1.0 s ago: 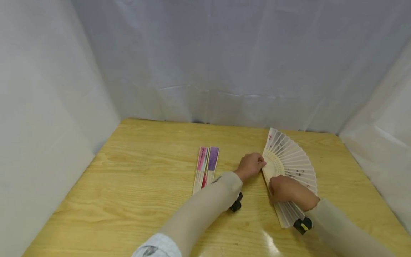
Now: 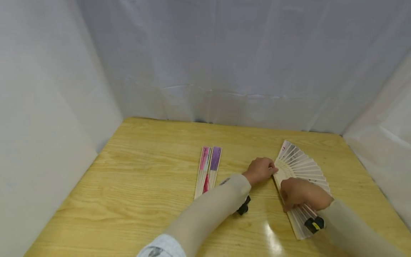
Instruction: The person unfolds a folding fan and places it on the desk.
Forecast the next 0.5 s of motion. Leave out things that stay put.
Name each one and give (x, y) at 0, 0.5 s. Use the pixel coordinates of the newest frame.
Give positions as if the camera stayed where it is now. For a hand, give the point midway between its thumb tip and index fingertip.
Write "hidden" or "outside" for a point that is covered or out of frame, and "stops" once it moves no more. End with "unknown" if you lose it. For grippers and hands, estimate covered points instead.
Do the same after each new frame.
right hand: (278, 202) (275, 192)

